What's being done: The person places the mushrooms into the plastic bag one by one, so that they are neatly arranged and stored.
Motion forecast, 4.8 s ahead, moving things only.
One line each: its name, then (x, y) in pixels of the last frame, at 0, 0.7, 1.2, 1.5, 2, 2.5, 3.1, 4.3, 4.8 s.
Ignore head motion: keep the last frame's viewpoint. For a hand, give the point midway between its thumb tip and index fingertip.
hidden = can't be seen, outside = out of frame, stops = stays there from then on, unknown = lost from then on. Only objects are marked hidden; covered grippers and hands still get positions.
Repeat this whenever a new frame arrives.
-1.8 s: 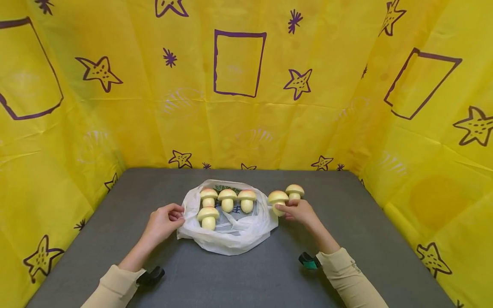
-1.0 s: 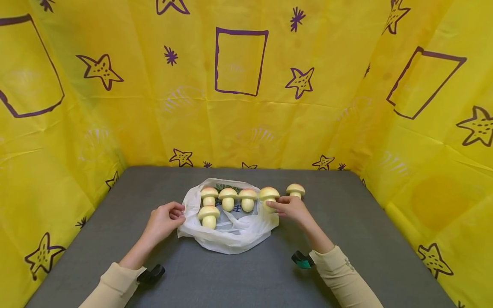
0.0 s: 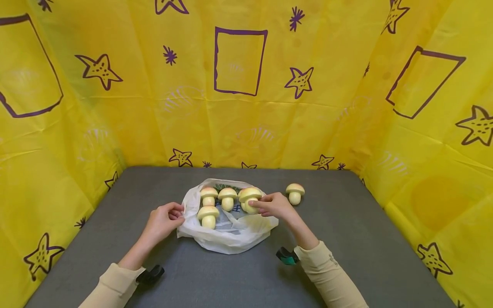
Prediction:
pale yellow toy mushroom: (251, 199) (234, 201) (230, 207) (230, 212) (230, 215) stops
right hand: (250, 206) (233, 208) (230, 215) (229, 220) (229, 224) (229, 226) (230, 222) (233, 219) (252, 207)

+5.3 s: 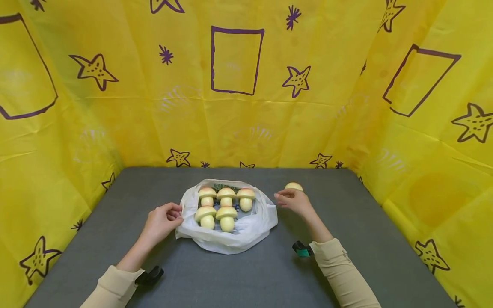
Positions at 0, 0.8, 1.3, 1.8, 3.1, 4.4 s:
right hand: (274, 197) (296, 194) (298, 197) (295, 197) (291, 198) (291, 198)

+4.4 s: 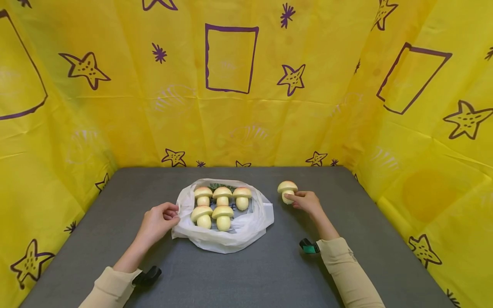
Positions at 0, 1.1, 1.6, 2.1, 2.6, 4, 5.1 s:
pale yellow toy mushroom: (287, 191) (273, 197) (266, 199) (257, 203) (249, 207) (244, 214) (243, 216)
right hand: (287, 197) (273, 206) (266, 208) (257, 212) (249, 215) (244, 224) (245, 219)

